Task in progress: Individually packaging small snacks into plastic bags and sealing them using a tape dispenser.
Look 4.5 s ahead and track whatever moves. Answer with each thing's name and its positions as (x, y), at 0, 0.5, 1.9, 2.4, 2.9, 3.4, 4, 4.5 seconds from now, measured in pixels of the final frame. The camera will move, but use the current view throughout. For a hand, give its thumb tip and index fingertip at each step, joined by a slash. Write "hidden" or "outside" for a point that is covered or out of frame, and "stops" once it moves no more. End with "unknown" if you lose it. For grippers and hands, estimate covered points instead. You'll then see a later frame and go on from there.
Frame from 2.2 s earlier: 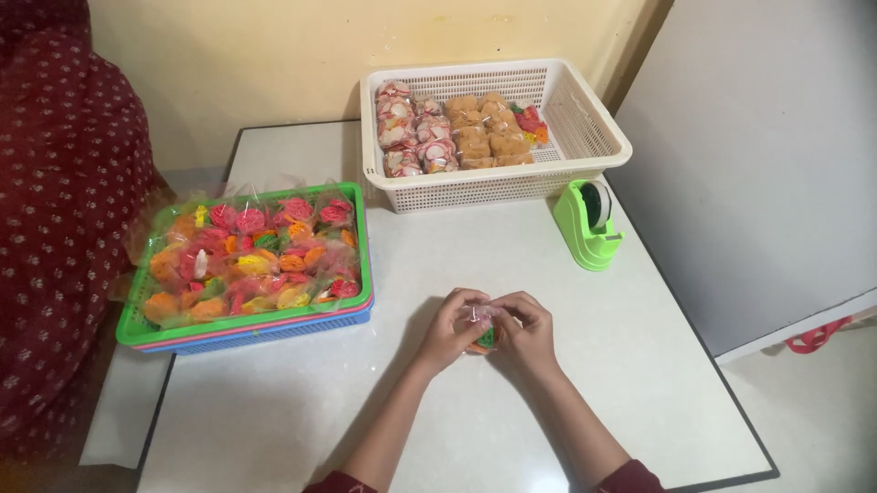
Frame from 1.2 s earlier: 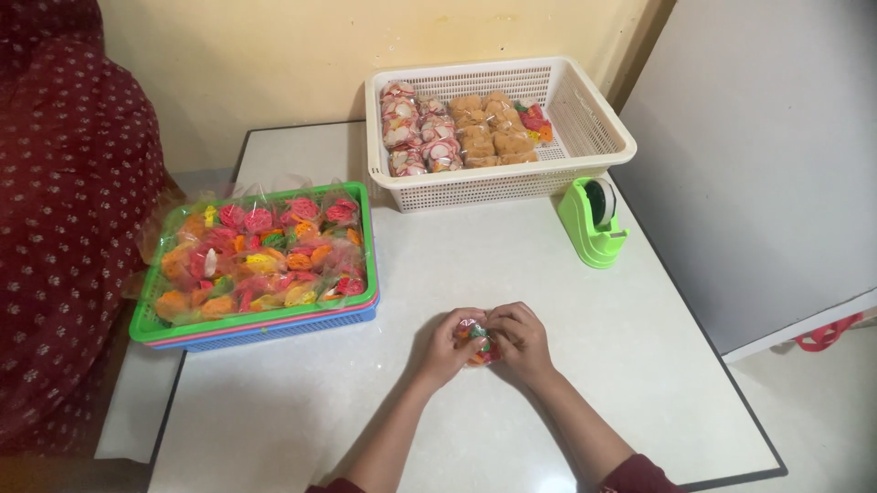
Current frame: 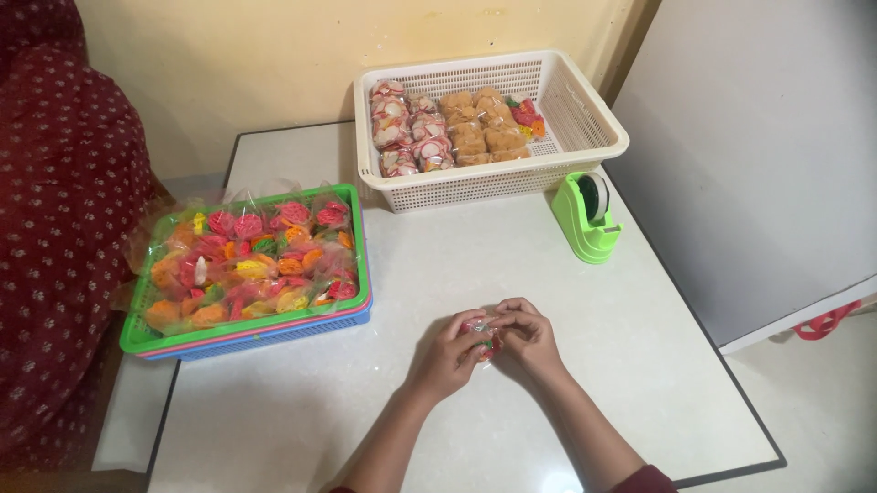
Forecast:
clear bag of orange, pink and green crackers: (481, 338) (500, 322) (563, 277) (564, 276) (553, 273) (459, 296) (460, 302) (463, 302)
left hand: (484, 345)/(490, 340) (499, 326)/(507, 324) (559, 276)/(564, 273) (560, 276)/(565, 271) (552, 281)/(559, 273) (466, 307)/(471, 293) stops
right hand: (499, 338)/(487, 330) (547, 296)/(541, 290) (610, 240)/(601, 249) (615, 242)/(610, 248) (599, 253)/(593, 257) (466, 294)/(459, 304) (469, 301)/(462, 312) (468, 306)/(468, 318)

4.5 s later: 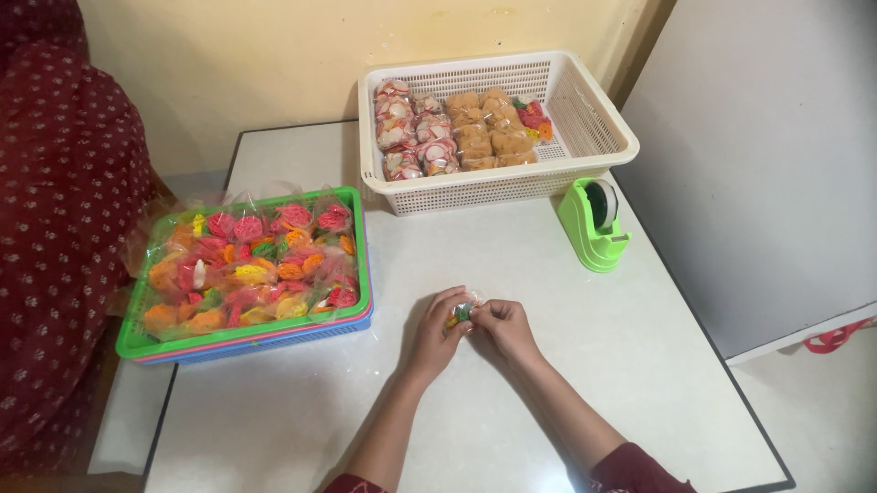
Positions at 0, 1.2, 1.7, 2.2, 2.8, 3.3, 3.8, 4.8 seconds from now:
clear bag of orange, pink and green crackers: (463, 311) (456, 317) (462, 319) (460, 318) (461, 306) (484, 309) (477, 299) (560, 115)
left hand: (470, 322)/(469, 299) (466, 320)/(465, 312) (477, 335)/(470, 314) (477, 340)/(470, 314) (448, 308)/(433, 284) (489, 321)/(471, 288) (477, 310)/(460, 284) (553, 134)/(554, 114)
right hand: (468, 314)/(467, 326) (465, 332)/(482, 340) (466, 322)/(484, 329) (465, 318)/(480, 330) (484, 307)/(480, 289) (496, 295)/(484, 298) (472, 307)/(472, 300) (550, 132)/(563, 133)

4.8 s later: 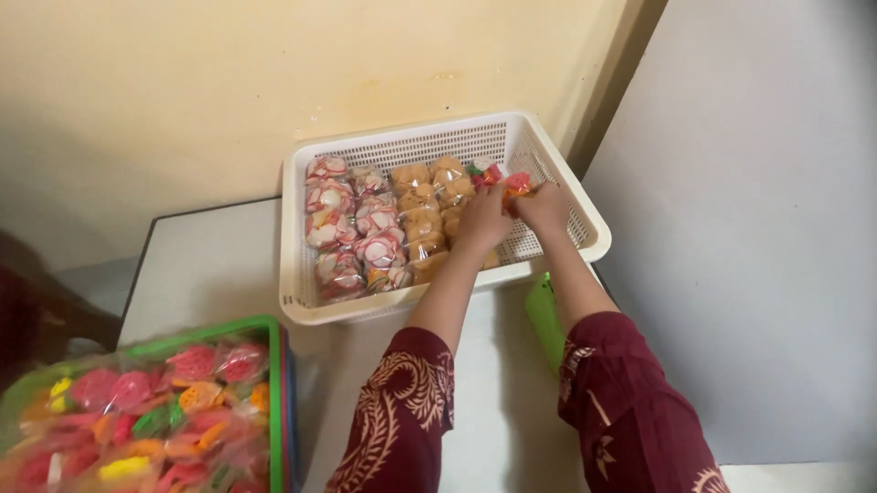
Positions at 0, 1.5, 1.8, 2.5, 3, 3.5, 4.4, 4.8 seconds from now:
clear bag of orange, pink and green crackers: (515, 190) (500, 220) stops
clear bag of pink, yellow and green crackers: (241, 363) (241, 363) (241, 363) (229, 352) (436, 453) (436, 487) (430, 487) outside
left hand: (508, 215)/(508, 190) (437, 259)/(449, 232) (286, 345)/(295, 324) (186, 333)/(161, 295) (446, 466)/(435, 419) (424, 465)/(433, 457) (417, 477)/(415, 466) (377, 457)/(414, 460)
right hand: (506, 207)/(521, 207) (448, 237)/(440, 222) (293, 335)/(278, 310) (248, 300)/(250, 317) (451, 408)/(443, 428) (427, 486)/(431, 461) (454, 461)/(447, 469) (458, 458)/(450, 470)

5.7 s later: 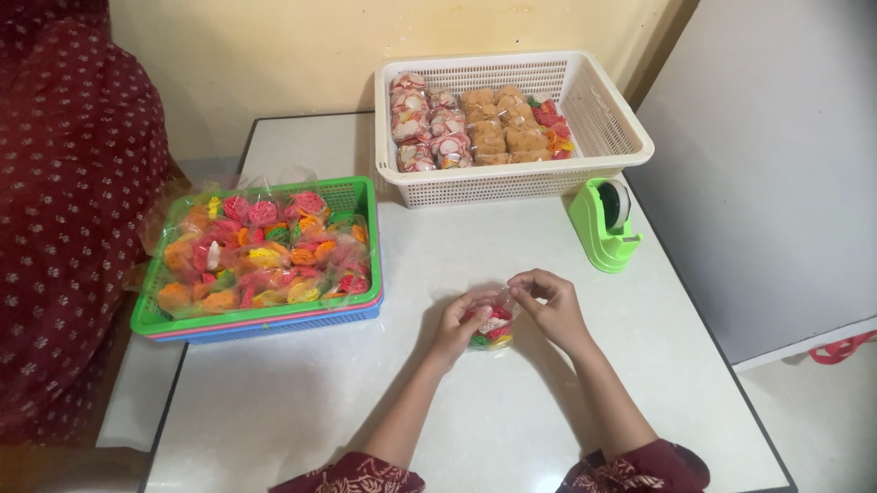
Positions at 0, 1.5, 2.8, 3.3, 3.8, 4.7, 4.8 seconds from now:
left hand: (492, 308)/(495, 292) (479, 305)/(484, 304) (509, 310)/(499, 296) (496, 309)/(497, 298) (495, 318)/(501, 304) (491, 334)/(505, 333) (488, 332)/(500, 331)
right hand: (511, 292)/(508, 284) (494, 300)/(502, 289) (504, 308)/(506, 307) (493, 316)/(503, 286) (490, 325)/(494, 313) (506, 322)/(503, 324) (508, 324)/(498, 322)

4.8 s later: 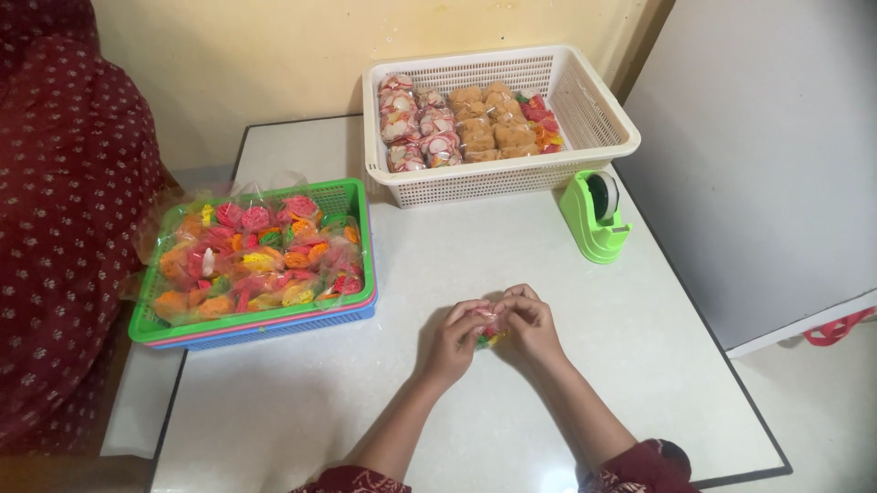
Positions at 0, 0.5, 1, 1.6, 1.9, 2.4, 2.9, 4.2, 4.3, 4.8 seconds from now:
clear bag of pink, yellow and green crackers: (491, 327) (479, 314) (473, 311) (487, 299) (527, 282) (534, 279) (534, 280) (496, 284) stops
left hand: (482, 326)/(494, 325) (470, 313)/(479, 315) (485, 316)/(470, 297) (497, 305)/(482, 286) (535, 290)/(523, 269) (543, 290)/(531, 266) (543, 290)/(531, 268) (508, 293)/(496, 275) stops
right hand: (503, 318)/(493, 317) (474, 315)/(474, 320) (480, 322)/(486, 325) (514, 297)/(512, 297) (618, 242)/(618, 235) (618, 216)/(615, 222) (615, 238)/(613, 250) (508, 290)/(502, 297) (506, 294)/(502, 302) (505, 296)/(504, 306)

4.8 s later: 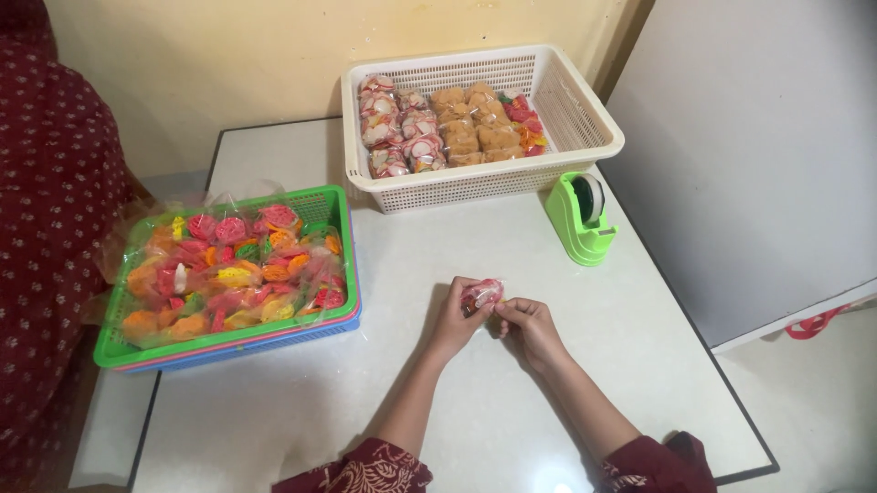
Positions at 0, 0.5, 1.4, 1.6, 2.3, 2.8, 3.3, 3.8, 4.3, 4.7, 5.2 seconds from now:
clear bag of pink, yellow and green crackers: (481, 296) (483, 296) (483, 296) (483, 295) (484, 297) (484, 298) (482, 296) (482, 293) (485, 293) (468, 285) (518, 292)
left hand: (494, 305)/(482, 285) (495, 306)/(482, 286) (497, 306)/(482, 285) (496, 308)/(484, 286) (495, 304)/(483, 288) (493, 307)/(483, 288) (498, 307)/(480, 287) (495, 312)/(468, 276) (497, 319)/(478, 276) (474, 290)/(457, 266) (505, 292)/(500, 274)
right hand: (493, 305)/(492, 316) (496, 307)/(492, 315) (497, 307)/(492, 316) (494, 307)/(490, 316) (491, 314)/(491, 324) (489, 316)/(492, 328) (492, 315)/(505, 330) (502, 311)/(504, 321) (489, 308)/(506, 316) (488, 312)/(506, 276) (508, 286)/(514, 279)

